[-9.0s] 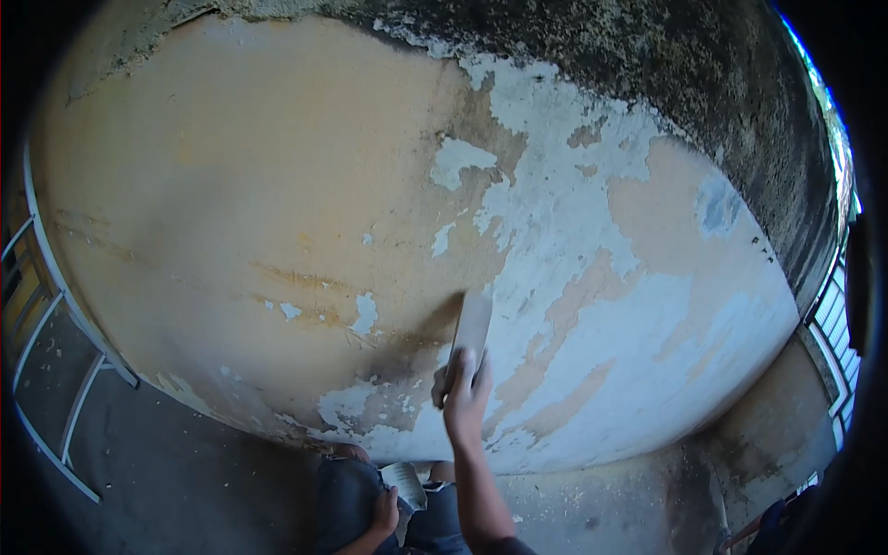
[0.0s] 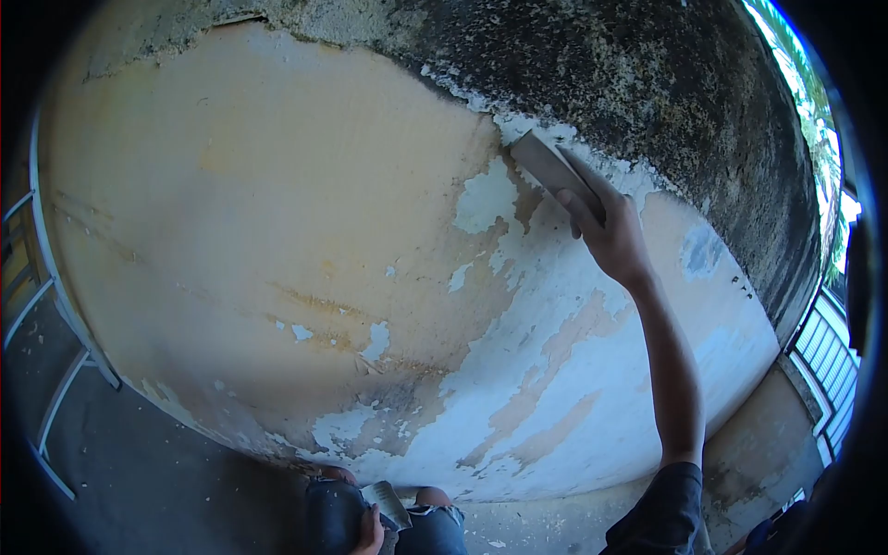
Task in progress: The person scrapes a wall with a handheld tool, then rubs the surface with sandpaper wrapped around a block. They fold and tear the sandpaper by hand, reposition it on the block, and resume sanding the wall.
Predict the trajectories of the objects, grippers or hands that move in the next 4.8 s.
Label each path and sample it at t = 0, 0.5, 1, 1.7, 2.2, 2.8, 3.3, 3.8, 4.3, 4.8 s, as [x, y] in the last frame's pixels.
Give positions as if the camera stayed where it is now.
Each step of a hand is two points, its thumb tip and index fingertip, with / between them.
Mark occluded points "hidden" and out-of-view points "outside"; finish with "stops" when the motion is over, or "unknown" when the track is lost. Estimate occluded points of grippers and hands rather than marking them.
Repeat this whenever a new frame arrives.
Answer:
wooden hand brush block: [558, 178] [457, 326] [481, 314] [391, 413] [401, 388] [391, 398] [416, 387] [397, 413] [399, 406] [463, 374]
right hand: [557, 202]/[556, 158] [486, 335]/[467, 295] [473, 339]/[469, 297] [413, 413]/[394, 390] [411, 410]/[396, 384] [402, 404]/[390, 378] [431, 400]/[419, 374] [413, 420]/[397, 398] [410, 419]/[401, 393] [446, 394]/[454, 391]

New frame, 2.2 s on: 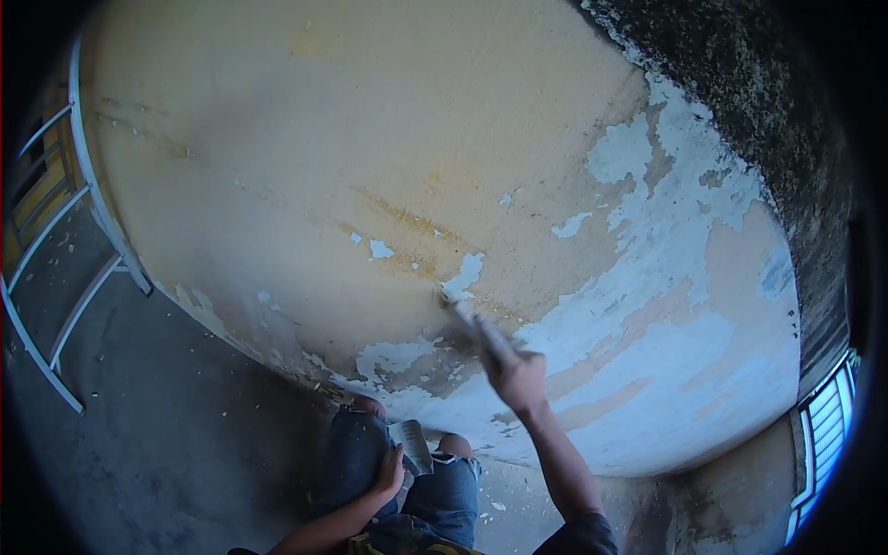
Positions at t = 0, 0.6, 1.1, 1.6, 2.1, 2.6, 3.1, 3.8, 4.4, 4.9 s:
wooden hand brush block: [476, 330] [464, 339] [492, 332] [463, 356] [467, 349] [541, 327] [431, 365] [411, 384] [422, 377] [426, 374]
metal putty scraper: [411, 448] [411, 448] [412, 448] [412, 448] [412, 447] [412, 448] [404, 460] [419, 454] [404, 486] [405, 487]
right hand: [480, 356]/[473, 325] [473, 348]/[470, 317] [503, 349]/[501, 319] [477, 367]/[468, 340] [474, 364]/[474, 336] [520, 346]/[528, 344] [425, 372]/[419, 372] [406, 384]/[400, 392] [423, 387]/[428, 388] [424, 382]/[428, 381]

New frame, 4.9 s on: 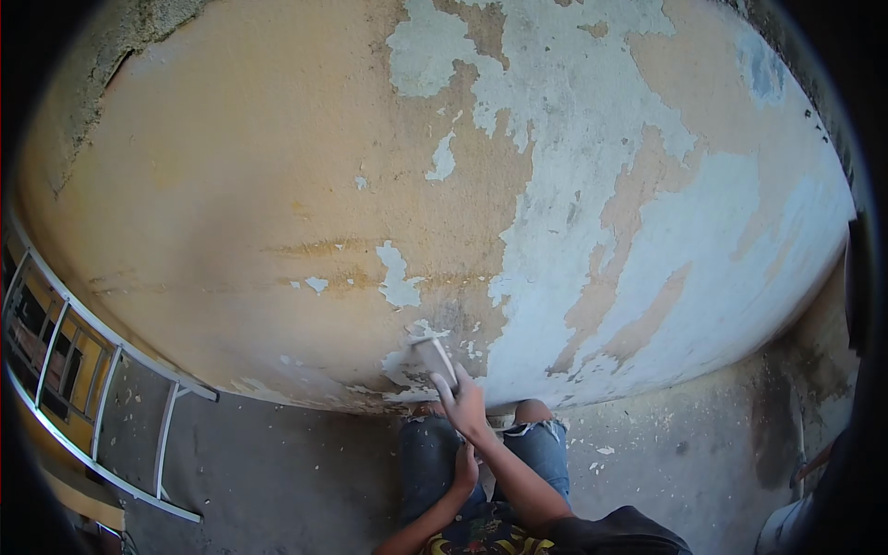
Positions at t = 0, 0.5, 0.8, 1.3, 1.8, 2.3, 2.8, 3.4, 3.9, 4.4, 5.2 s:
wooden hand brush block: [437, 366] [412, 338] [432, 370] [429, 356] [415, 316] [399, 261] [430, 311] [405, 346] [398, 348] [398, 327] [393, 341]
metal putty scraper: [486, 475] [483, 466] [486, 434] [483, 432] [467, 438] [473, 437] [475, 441] [480, 428] [479, 428] [466, 435] [465, 435]
right hand: [435, 375]/[445, 371] [414, 352]/[425, 346] [424, 374]/[428, 370] [423, 360]/[421, 366] [410, 328]/[410, 338] [396, 279]/[393, 296] [428, 326]/[427, 331] [400, 350]/[404, 371] [389, 349]/[394, 366] [393, 335]/[400, 332] [393, 345]/[398, 364]

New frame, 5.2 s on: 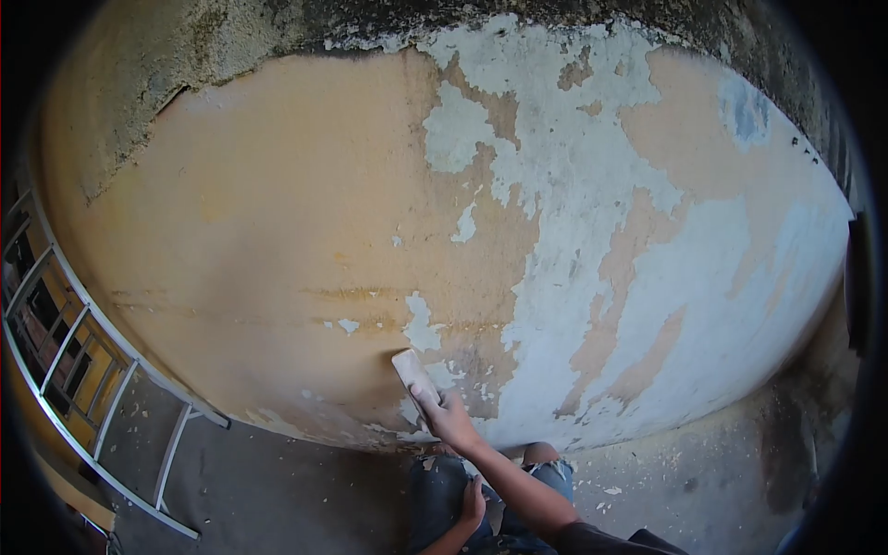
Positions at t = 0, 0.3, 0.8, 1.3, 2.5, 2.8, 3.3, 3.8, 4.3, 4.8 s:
wooden hand brush block: [415, 379] [466, 332] [440, 331] [419, 305] [416, 369] [434, 368] [478, 345] [491, 396] [500, 431] [473, 432]
metal putty scraper: [475, 473] [487, 475] [488, 473] [483, 473] [484, 472] [484, 472] [486, 475] [488, 476] [475, 477] [442, 483]
left hand: [476, 476]/[486, 478] [474, 476]/[485, 481] [476, 476]/[484, 481] [473, 477]/[480, 477] [472, 477]/[481, 477] [470, 476]/[480, 477] [472, 477]/[481, 480] [475, 477]/[486, 483] [464, 481]/[472, 486] [435, 486]/[437, 484]
right hand: [415, 382]/[418, 400] [484, 338]/[492, 338] [451, 315]/[454, 296] [420, 295]/[430, 283] [423, 356]/[426, 346] [444, 361]/[450, 351] [473, 351]/[478, 342] [501, 396]/[510, 387] [505, 429]/[512, 422] [471, 448]/[471, 440]

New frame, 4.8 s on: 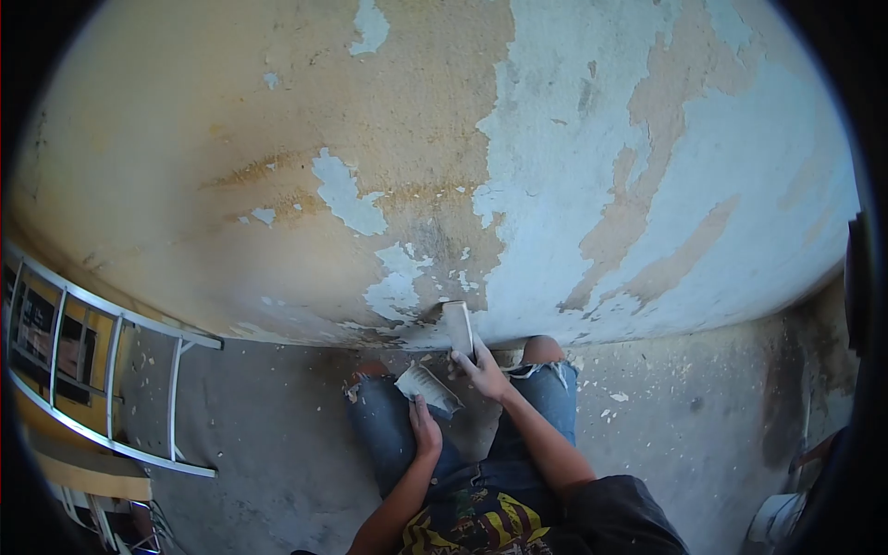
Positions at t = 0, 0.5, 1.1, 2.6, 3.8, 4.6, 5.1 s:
wooden hand brush block: [458, 330] [438, 314] [439, 312] [445, 308] [446, 328] [464, 318] [454, 321]
left hand: [418, 396]/[423, 390] [408, 407]/[406, 400] [413, 406]/[414, 400] [434, 401]/[426, 394] stops
right hand: [455, 351]/[456, 340] [432, 324]/[437, 340] [434, 321]/[440, 340] [444, 321]/[447, 338] [445, 334]/[448, 347] [464, 319]/[458, 338] [456, 320]/[453, 340]

